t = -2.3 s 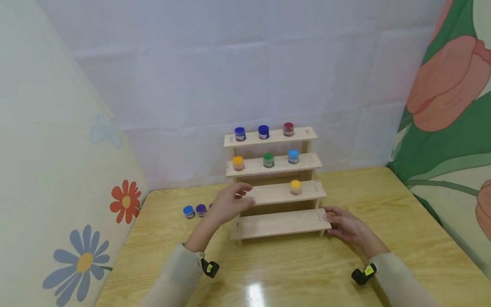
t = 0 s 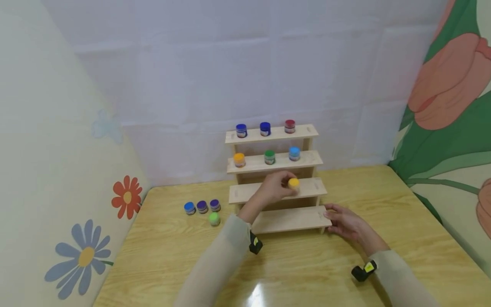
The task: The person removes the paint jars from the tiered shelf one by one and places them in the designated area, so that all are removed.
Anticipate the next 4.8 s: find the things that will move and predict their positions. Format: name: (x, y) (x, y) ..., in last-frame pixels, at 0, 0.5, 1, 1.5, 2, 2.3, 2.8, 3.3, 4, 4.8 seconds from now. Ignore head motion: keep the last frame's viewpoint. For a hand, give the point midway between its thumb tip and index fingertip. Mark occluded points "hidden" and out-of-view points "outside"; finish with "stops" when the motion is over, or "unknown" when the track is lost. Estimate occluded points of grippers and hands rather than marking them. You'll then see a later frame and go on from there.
yellow paint jar: (294, 184) (283, 186) (265, 191) (241, 195) (223, 198) (214, 203) (202, 210) (197, 216) (200, 220) (200, 222)
left hand: (280, 184) (271, 187) (253, 191) (230, 194) (213, 198) (203, 202) (191, 207) (186, 213) (187, 219) (187, 215)

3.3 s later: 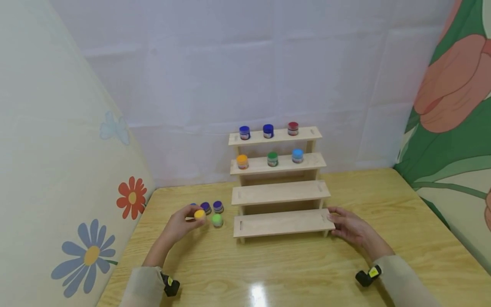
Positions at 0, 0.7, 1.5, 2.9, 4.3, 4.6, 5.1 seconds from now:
orange paint jar: (242, 161) (242, 161) (242, 161) (242, 161) (241, 162) (238, 164) (222, 178)
left hand: (189, 213) (190, 220) (190, 216) (235, 169) (229, 159) (226, 162) (211, 176)

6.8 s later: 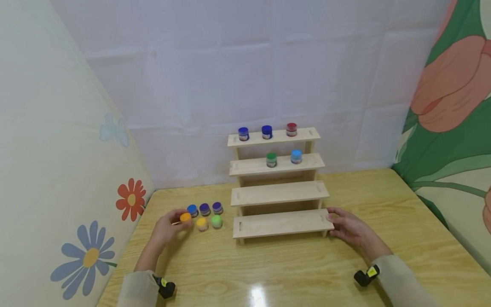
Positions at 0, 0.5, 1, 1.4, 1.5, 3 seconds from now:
left hand: (176, 215) (177, 220) (177, 201) (203, 179) (213, 172) (257, 157)

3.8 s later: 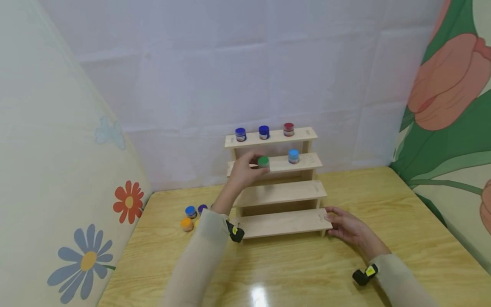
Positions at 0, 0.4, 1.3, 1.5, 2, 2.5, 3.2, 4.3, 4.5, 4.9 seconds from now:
dark green paint jar: (263, 163) (244, 179) (214, 214) (214, 221) (215, 232) (215, 237) (216, 238) (216, 238) hidden hidden
left hand: (251, 163) (233, 178) (204, 211) (203, 218) (204, 230) (204, 235) (203, 228) (244, 176) (255, 169) (265, 160)

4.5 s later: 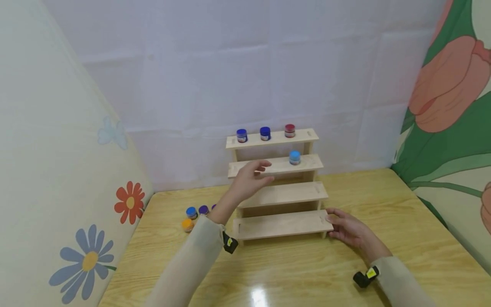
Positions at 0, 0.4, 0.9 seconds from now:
left hand: (256, 170) (266, 161) (278, 156)

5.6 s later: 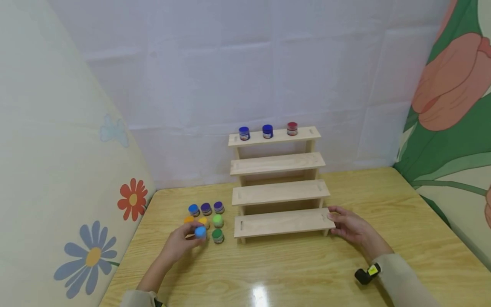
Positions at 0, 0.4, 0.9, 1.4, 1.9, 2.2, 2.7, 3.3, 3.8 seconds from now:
left hand: (190, 231) (191, 234) (192, 235) (187, 223) (196, 192) (204, 180) (210, 162) (217, 148) (224, 136)

